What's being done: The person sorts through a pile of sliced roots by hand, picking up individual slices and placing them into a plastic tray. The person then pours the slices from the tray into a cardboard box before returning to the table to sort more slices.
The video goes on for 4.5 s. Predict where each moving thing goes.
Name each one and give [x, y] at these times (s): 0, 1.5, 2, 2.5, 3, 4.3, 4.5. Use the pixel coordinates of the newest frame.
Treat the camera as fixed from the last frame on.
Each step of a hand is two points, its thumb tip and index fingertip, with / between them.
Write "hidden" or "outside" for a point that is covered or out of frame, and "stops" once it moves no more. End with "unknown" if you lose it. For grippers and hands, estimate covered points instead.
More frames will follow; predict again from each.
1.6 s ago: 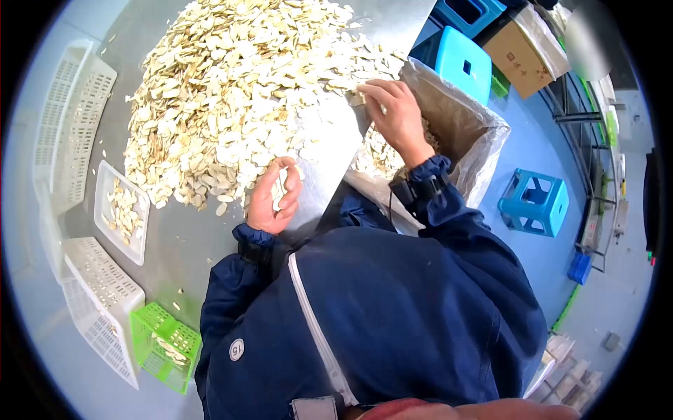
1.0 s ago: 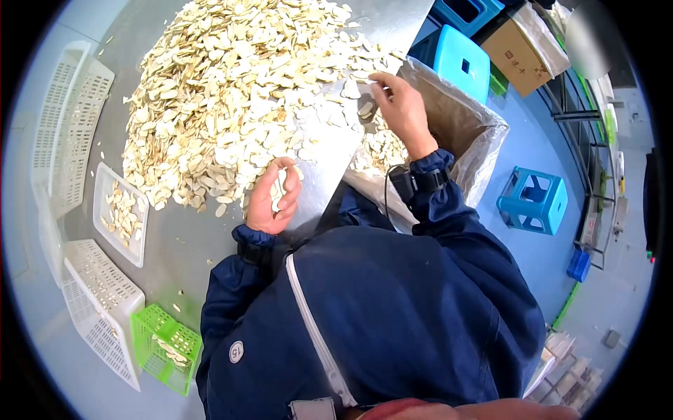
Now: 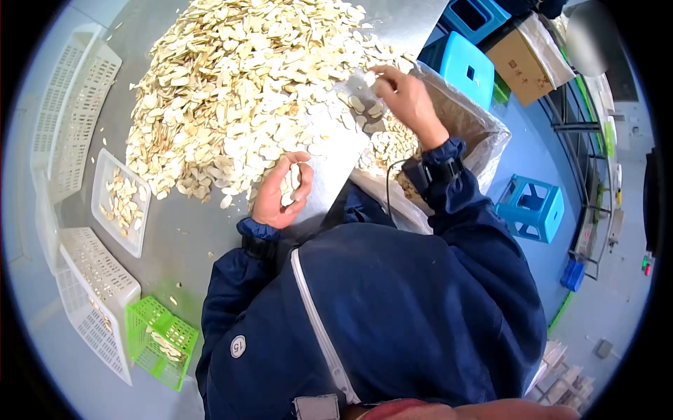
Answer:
handful of pale root slices: [290, 183] [292, 188] [288, 191] [280, 195] [259, 194] [262, 211] [266, 207]
left hand: [284, 159]/[306, 156] [286, 162]/[307, 163] [287, 162]/[301, 159] [277, 170]/[282, 160] [272, 180]/[271, 179] [248, 192]/[268, 185] [258, 190]/[271, 188]
right hand: [376, 83]/[371, 72] [358, 95]/[359, 89] [342, 107]/[345, 94] [292, 170]/[286, 162] [286, 188]/[275, 175] [313, 184]/[300, 170] [353, 149]/[344, 143]

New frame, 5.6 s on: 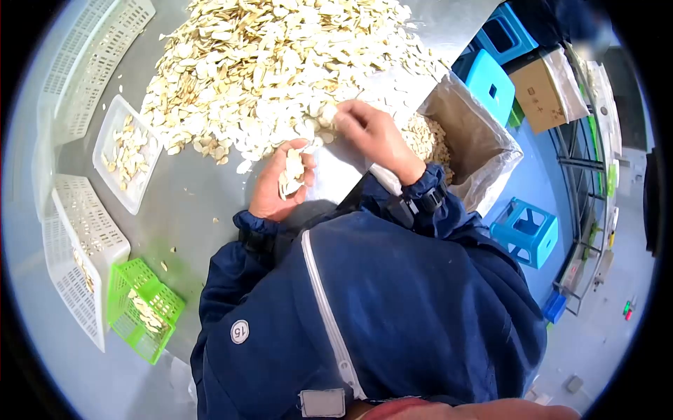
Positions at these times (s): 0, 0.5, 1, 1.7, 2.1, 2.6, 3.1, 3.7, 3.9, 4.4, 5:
left hand: [279, 150]/[302, 141] [277, 147]/[300, 147] [277, 147]/[299, 149] [278, 148]/[299, 149] [277, 148]/[298, 149] [274, 149]/[297, 150] [280, 147]/[304, 148] stops
right hand: [340, 120]/[336, 113] [344, 113]/[339, 105] [322, 112]/[327, 97] [342, 113]/[336, 104] [325, 129]/[325, 121] [328, 127]/[336, 121] [327, 129]/[328, 114] [366, 146]/[359, 137] [391, 116]/[389, 110] [386, 102]/[389, 100] [384, 118]/[378, 110]

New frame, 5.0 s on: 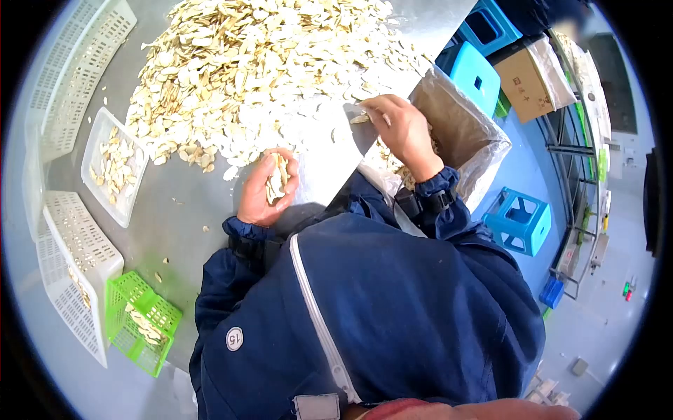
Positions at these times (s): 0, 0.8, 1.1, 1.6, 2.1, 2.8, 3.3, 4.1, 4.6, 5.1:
narrow pale root slice: hidden [363, 118] [366, 121] [343, 106] hidden hidden hidden hidden hidden hidden
left hand: [269, 155]/[287, 156] [268, 155]/[286, 156] [269, 154]/[286, 156] [273, 158]/[293, 160] [288, 185]/[292, 165] [263, 153]/[279, 146] [269, 155]/[285, 145] stops
right hand: [369, 116]/[362, 108] [372, 119]/[371, 111] [363, 124]/[368, 115] [352, 108]/[351, 103] [192, 142]/[182, 121] [380, 110]/[375, 97] [383, 84]/[376, 74] [330, 116]/[326, 98] [335, 84]/[331, 73] [345, 85]/[340, 77]

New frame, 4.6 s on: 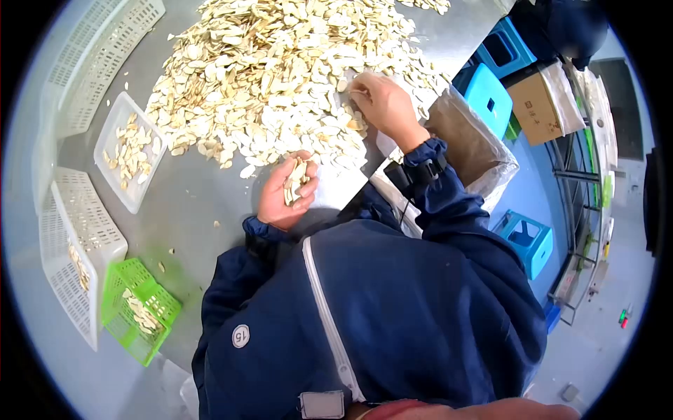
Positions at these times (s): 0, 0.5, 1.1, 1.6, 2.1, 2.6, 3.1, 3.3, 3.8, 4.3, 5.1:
thin curved root slice: hidden hidden hidden hidden [373, 90] [351, 109] hidden hidden hidden hidden hidden
right hand: [357, 95]/[354, 85] [367, 97]/[362, 90] [359, 117]/[356, 107] [355, 111]/[353, 97] [375, 91]/[373, 84] [352, 113]/[363, 112] [226, 117]/[216, 93] [274, 121]/[267, 110] [369, 143]/[370, 138] [354, 130]/[348, 123] [347, 165]/[343, 156]

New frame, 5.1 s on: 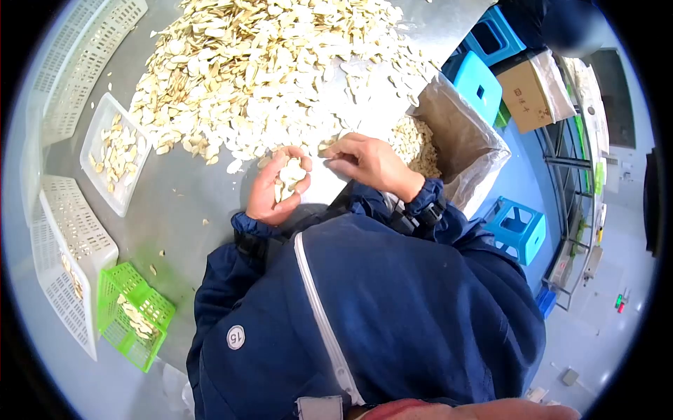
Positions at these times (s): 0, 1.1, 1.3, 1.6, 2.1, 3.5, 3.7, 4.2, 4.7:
left hand: [277, 151]/[298, 152] [279, 153]/[298, 156] [279, 152]/[297, 157] [279, 152]/[298, 156] [279, 152]/[298, 156] [287, 162]/[295, 157] [283, 160]/[290, 155] [262, 148]/[289, 142] [265, 149]/[289, 153]
right hand: [336, 156]/[332, 147] [360, 108]/[362, 99] [359, 106]/[359, 97] [356, 108]/[350, 99] [355, 72]/[353, 64] [309, 160]/[296, 146] [317, 142]/[310, 130] [302, 159]/[295, 148] [355, 43]/[364, 29]

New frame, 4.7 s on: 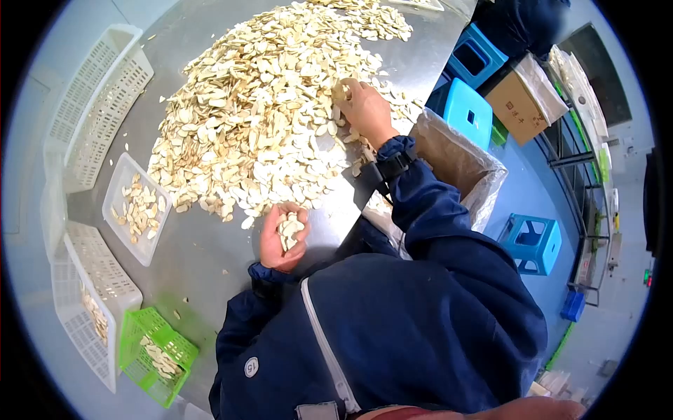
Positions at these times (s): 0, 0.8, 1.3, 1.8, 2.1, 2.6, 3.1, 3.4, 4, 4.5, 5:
handful of pale root slices: [289, 230] [283, 234] [211, 286] hidden hidden hidden hidden hidden hidden hidden hidden
long oval root slice: hidden hidden [308, 164] [325, 171] [297, 187] [296, 194] [294, 202] [293, 207] hidden hidden hidden
left hand: [272, 206]/[293, 208] [269, 220]/[285, 216] [194, 279]/[200, 266] [60, 303]/[56, 307] [205, 236]/[206, 221] [295, 231]/[293, 206] [296, 220]/[295, 208] [276, 209]/[285, 203] [122, 211]/[114, 203] [322, 197]/[337, 206] [327, 200]/[339, 212]
right hand: [341, 100]/[347, 85] [325, 154]/[326, 157] [302, 172]/[302, 169] [318, 179]/[317, 172] [301, 192]/[302, 196] [310, 223]/[301, 205] [313, 215]/[312, 203] [302, 208]/[296, 196] [322, 203]/[313, 195] [360, 166]/[352, 154] [356, 144]/[359, 138]

